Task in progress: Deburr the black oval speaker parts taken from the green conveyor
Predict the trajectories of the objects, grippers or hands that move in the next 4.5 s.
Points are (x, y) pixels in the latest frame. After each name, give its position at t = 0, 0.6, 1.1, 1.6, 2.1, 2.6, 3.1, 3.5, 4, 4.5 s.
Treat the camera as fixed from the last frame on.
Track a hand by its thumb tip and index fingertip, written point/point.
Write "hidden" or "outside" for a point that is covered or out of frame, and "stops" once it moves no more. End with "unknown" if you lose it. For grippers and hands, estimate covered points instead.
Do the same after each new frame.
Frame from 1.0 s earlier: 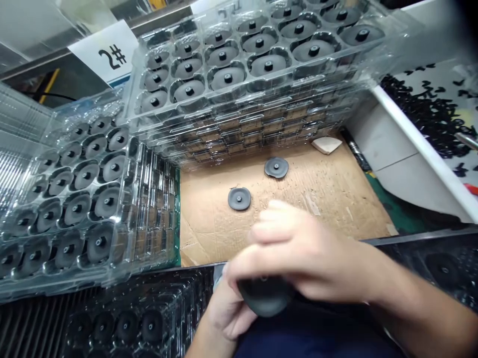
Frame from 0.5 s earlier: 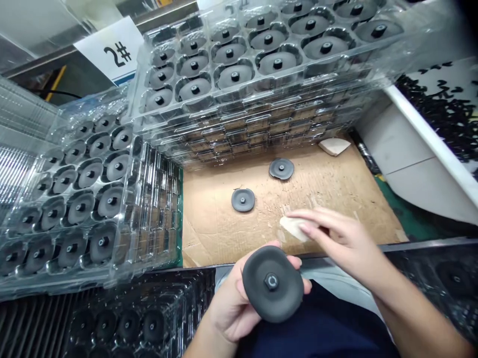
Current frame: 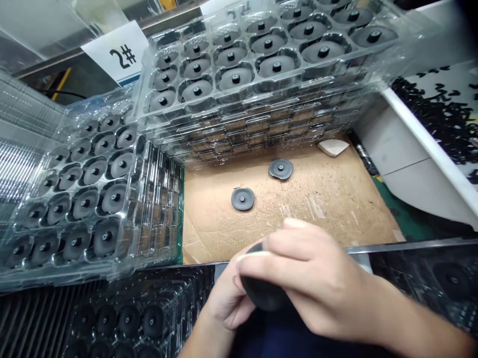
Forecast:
black oval speaker part: (263, 279) (253, 252) (251, 247) (257, 257) (263, 266) (277, 289) (269, 269) (256, 253) (274, 272) (266, 287)
white triangular sponge pad: (298, 227) (306, 230) (301, 238) (297, 244) (295, 248) (305, 260) (323, 283) (269, 285) (269, 240) (259, 250)
left hand: (271, 271)/(270, 240) (264, 266)/(250, 229) (259, 272)/(254, 238) unknown
right hand: (280, 272)/(251, 281) (301, 230)/(288, 213) (258, 269)/(233, 260) (270, 239)/(246, 246) (292, 244)/(281, 240) (283, 276)/(264, 287) (325, 275)/(308, 275) (263, 272)/(244, 274) (298, 260)/(269, 254) (274, 252)/(251, 255)

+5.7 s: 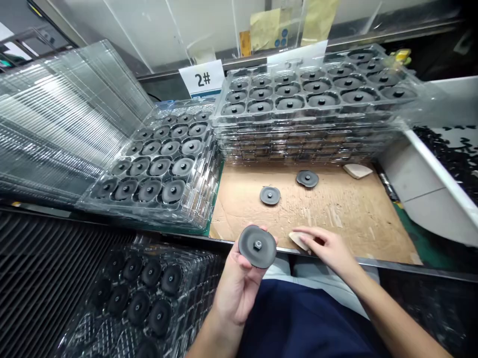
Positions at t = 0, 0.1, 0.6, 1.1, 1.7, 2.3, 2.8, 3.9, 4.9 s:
black oval speaker part: (257, 246) (262, 240) (262, 214) (267, 213) (273, 211) (283, 216) (292, 239) outside hidden
white triangular sponge pad: (299, 240) (297, 224) hidden hidden (298, 244) (304, 222) (303, 214) stops
left hand: (248, 252)/(252, 223) (256, 247)/(258, 219) (263, 224)/(264, 209) unknown
right hand: (301, 230)/(295, 230) (296, 227)/(284, 218) (269, 219)/(252, 216) (282, 198)/(266, 204) (299, 234)/(291, 230) (305, 215)/(298, 210) (300, 232)/(302, 250) (277, 256)/(279, 251) outside

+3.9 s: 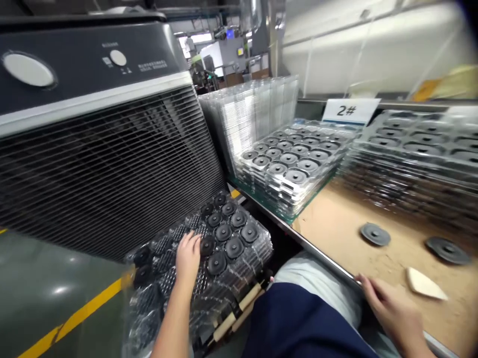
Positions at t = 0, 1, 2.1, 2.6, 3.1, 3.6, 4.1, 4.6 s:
white triangular sponge pad: (424, 284) (424, 284) (424, 284) (424, 284) (424, 284) (411, 260) (390, 220) hidden
black oval speaker part: hidden hidden hidden outside (391, 270) (393, 231) (398, 224) (408, 255)
left hand: (201, 240)/(200, 236) (363, 219)/(357, 222) unknown

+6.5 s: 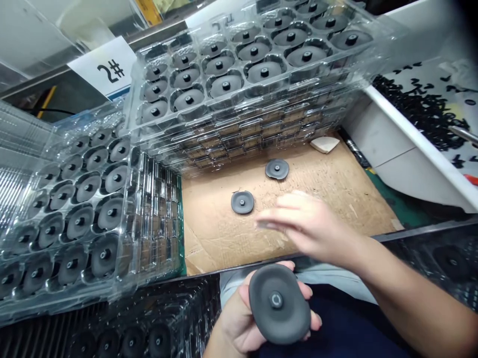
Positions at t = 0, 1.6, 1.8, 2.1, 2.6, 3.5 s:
white triangular sponge pad: (267, 225) (274, 228) (276, 237) (287, 229) (226, 251) (295, 241)
black oval speaker part: (279, 302) (239, 255) (236, 251) (239, 253) (240, 272) (258, 264)
left hand: (256, 287)/(290, 266) (224, 275)/(229, 229) (215, 273)/(229, 228) (232, 270)/(236, 229) (255, 273)/(254, 237) (248, 281)/(253, 233)
right hand: (274, 233)/(257, 235) (275, 225)/(260, 220) (280, 235)/(269, 230) (288, 227)/(276, 220) (254, 274)/(228, 258) (298, 237)/(285, 229)

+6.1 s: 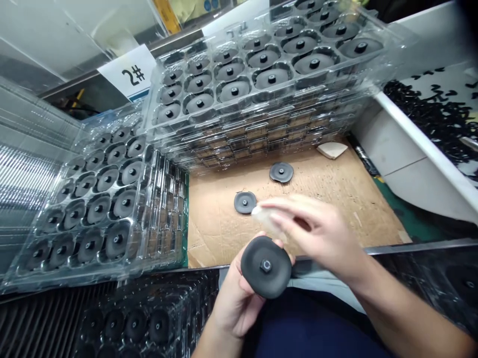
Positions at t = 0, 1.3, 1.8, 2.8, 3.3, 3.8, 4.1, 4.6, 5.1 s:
white triangular sponge pad: (267, 219) hidden (297, 225) (307, 238) (238, 244) (254, 248) (264, 251) (279, 255) (285, 244)
black oval speaker part: (266, 266) hidden (270, 273) (255, 258) (264, 271) (273, 285) (263, 275) (256, 265) (256, 249)
right hand: (273, 222)/(257, 217) (266, 261)/(247, 273) (295, 233)/(281, 227) (307, 237)/(292, 225) (262, 262)/(238, 251) (275, 257)/(250, 269) (286, 245)/(274, 249) (291, 257)/(262, 261) (290, 237)/(280, 235)

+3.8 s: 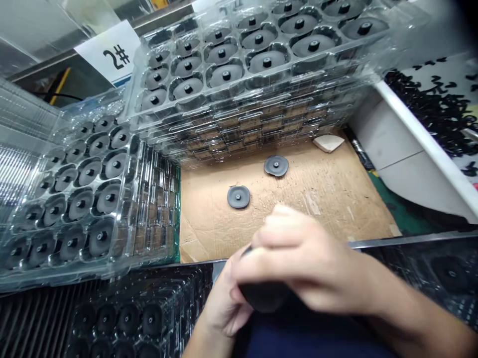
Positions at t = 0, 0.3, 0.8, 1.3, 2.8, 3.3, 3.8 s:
white triangular sponge pad: (244, 248) (254, 251) (270, 254) (278, 240) (243, 302) (252, 250) (297, 271)
black oval speaker part: (263, 285) (252, 276) (246, 264) (247, 247) (233, 261) (257, 272) (264, 302)
left hand: (267, 276)/(267, 244) (236, 292)/(252, 241) (242, 278)/(243, 233) (247, 269)/(235, 221) (243, 275)/(236, 232) (246, 284)/(250, 242) (262, 315)/(283, 268)
right hand: (265, 258)/(239, 271) (279, 241)/(267, 246) (282, 257)/(252, 261) (283, 233)/(273, 231) (239, 295)/(215, 295) (283, 269)/(253, 269) (309, 267)/(285, 295)

